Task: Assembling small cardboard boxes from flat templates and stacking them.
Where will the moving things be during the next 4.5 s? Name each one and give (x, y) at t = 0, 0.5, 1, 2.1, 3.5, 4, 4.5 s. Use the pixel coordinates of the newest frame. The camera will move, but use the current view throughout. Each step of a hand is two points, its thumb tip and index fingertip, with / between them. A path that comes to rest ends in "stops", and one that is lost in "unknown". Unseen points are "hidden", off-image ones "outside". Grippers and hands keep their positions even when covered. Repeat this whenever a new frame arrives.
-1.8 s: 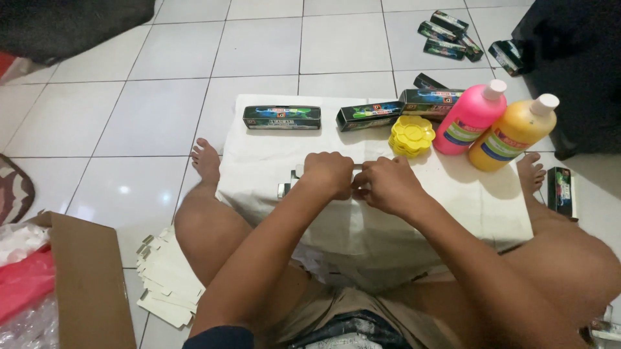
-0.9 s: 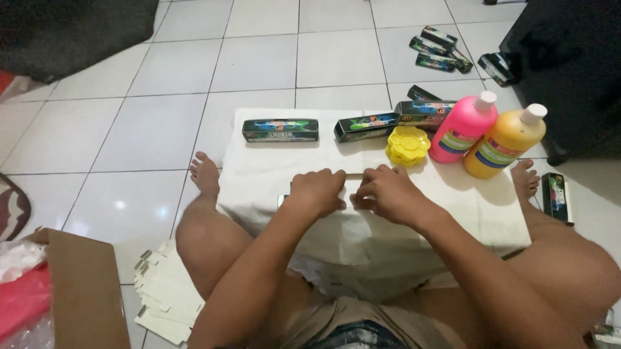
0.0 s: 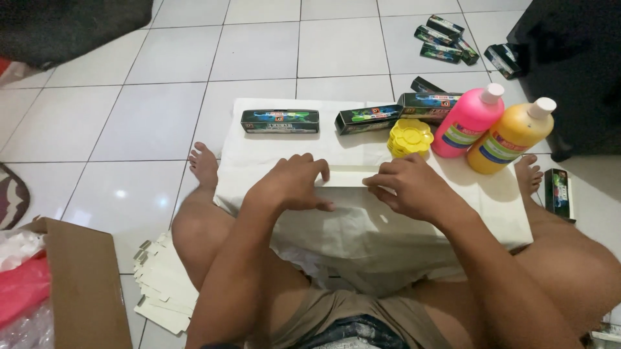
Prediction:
flat black printed cardboard box template: (343, 177) (346, 169) (346, 168) (343, 184) (349, 172) (362, 161) (370, 164)
left hand: (325, 205)/(322, 180) (322, 170)/(330, 159) (322, 164)/(327, 159) (322, 201)/(326, 194) (327, 182)/(332, 176) (328, 163)/(334, 154) (344, 171)/(343, 148)
right hand: (374, 193)/(370, 186) (374, 168)/(368, 161) (373, 166)/(369, 158) (350, 201)/(360, 187) (376, 189)/(369, 176) (445, 168)/(408, 123) (396, 159)/(406, 137)

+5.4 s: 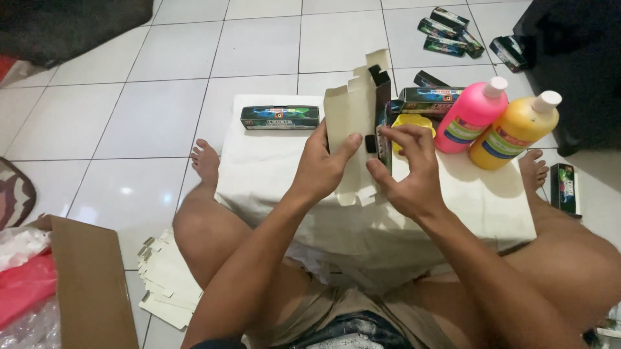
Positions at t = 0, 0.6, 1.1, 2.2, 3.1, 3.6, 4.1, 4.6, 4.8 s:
flat black printed cardboard box template: (359, 131) (372, 162) (366, 151) (344, 125) (370, 143) (377, 139) (375, 143) (381, 153) (366, 174)
left hand: (359, 135)/(352, 133) (383, 166)/(364, 138) (374, 160)/(357, 138) (352, 132)/(335, 124) (382, 161)/(359, 131) (375, 163)/(341, 106) (381, 165)/(365, 139) (359, 151)/(352, 149) (351, 146)/(343, 133)
right hand: (368, 160)/(383, 129) (407, 137)/(410, 143) (393, 146)/(393, 168) (360, 170)/(380, 135) (381, 158)/(401, 129) (382, 156)/(386, 143) (377, 156)/(397, 129) (405, 145)/(413, 122) (391, 156)/(392, 141)

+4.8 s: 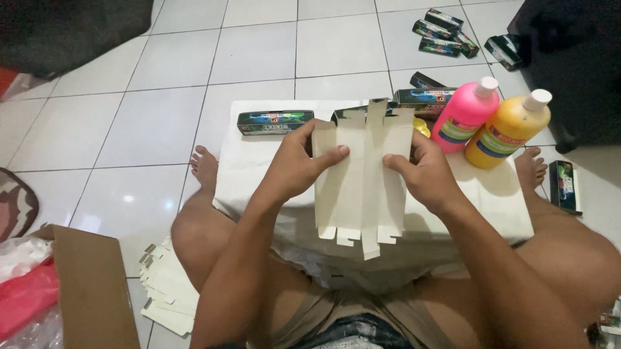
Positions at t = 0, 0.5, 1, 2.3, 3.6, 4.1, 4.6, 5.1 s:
flat black printed cardboard box template: (361, 176) (364, 175) (368, 166) (331, 205) stops
left hand: (345, 148)/(337, 136) (334, 143)/(304, 105) (351, 160)/(358, 149) (353, 199)/(339, 162) (349, 202)/(342, 161) (348, 204)/(342, 164) (346, 203)/(342, 163) (320, 172)/(322, 151)
right hand: (386, 158)/(386, 143) (384, 157)/(399, 144) (380, 175)/(380, 153) (351, 181)/(348, 161) (349, 180)/(350, 159) (348, 181)/(350, 161) (347, 182)/(349, 159) (346, 181)/(343, 163)

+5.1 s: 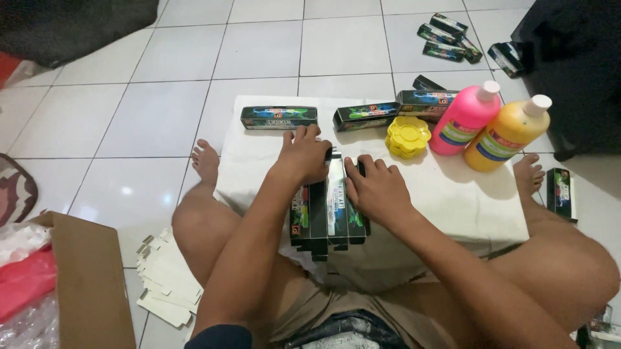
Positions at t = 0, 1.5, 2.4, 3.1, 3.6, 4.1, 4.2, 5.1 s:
flat black printed cardboard box template: (330, 201) (333, 202) (333, 203) (333, 202) (333, 204) (335, 202) (335, 204) (347, 211)
left hand: (323, 168)/(325, 147) (335, 171)/(334, 161) (335, 187)/(331, 165) (337, 188)/(332, 161) (330, 188)/(330, 162) (315, 163)/(318, 132) (322, 163)/(327, 130) (331, 193)/(335, 176)

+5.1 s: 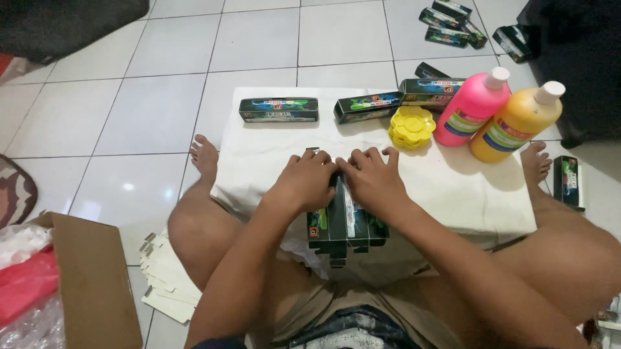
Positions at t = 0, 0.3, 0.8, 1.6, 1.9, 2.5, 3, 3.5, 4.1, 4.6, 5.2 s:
flat black printed cardboard box template: (346, 207) (347, 204) (347, 207) (352, 207) (349, 208) (351, 207) (352, 208) (351, 205) (339, 199) stops
left hand: (329, 189)/(333, 171) (326, 204)/(335, 172) (331, 206)/(334, 178) (336, 200)/(337, 185) (314, 172)/(317, 146) (324, 191)/(322, 168) (335, 186)/(322, 165) (335, 184)/(324, 160) (341, 177)/(358, 151) (342, 181)/(339, 170) (337, 186)/(336, 164)
right hand: (349, 173)/(340, 163) (346, 175)/(339, 160) (344, 179)/(339, 165) (346, 173)/(342, 166) (346, 174)/(339, 164) (345, 178)/(337, 165) (342, 181)/(334, 160) (340, 178)/(333, 154) (370, 172)/(374, 171) (364, 171)/(361, 156) (352, 178)/(346, 166)

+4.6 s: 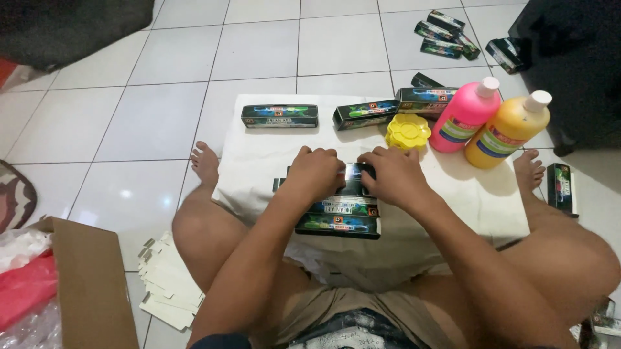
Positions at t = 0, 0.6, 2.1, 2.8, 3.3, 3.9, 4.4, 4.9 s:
left hand: (343, 184)/(340, 173) (337, 188)/(336, 167) (338, 192)/(335, 171) (337, 193)/(336, 165) (337, 192)/(334, 173) (337, 192)/(334, 168) (337, 191)/(333, 169) (344, 196)/(355, 178)
right hand: (364, 174)/(361, 160) (352, 181)/(347, 169) (353, 181)/(345, 168) (353, 180)/(344, 164) (352, 181)/(345, 165) (352, 181)/(344, 165) (351, 181)/(349, 165) (369, 166)/(373, 167)

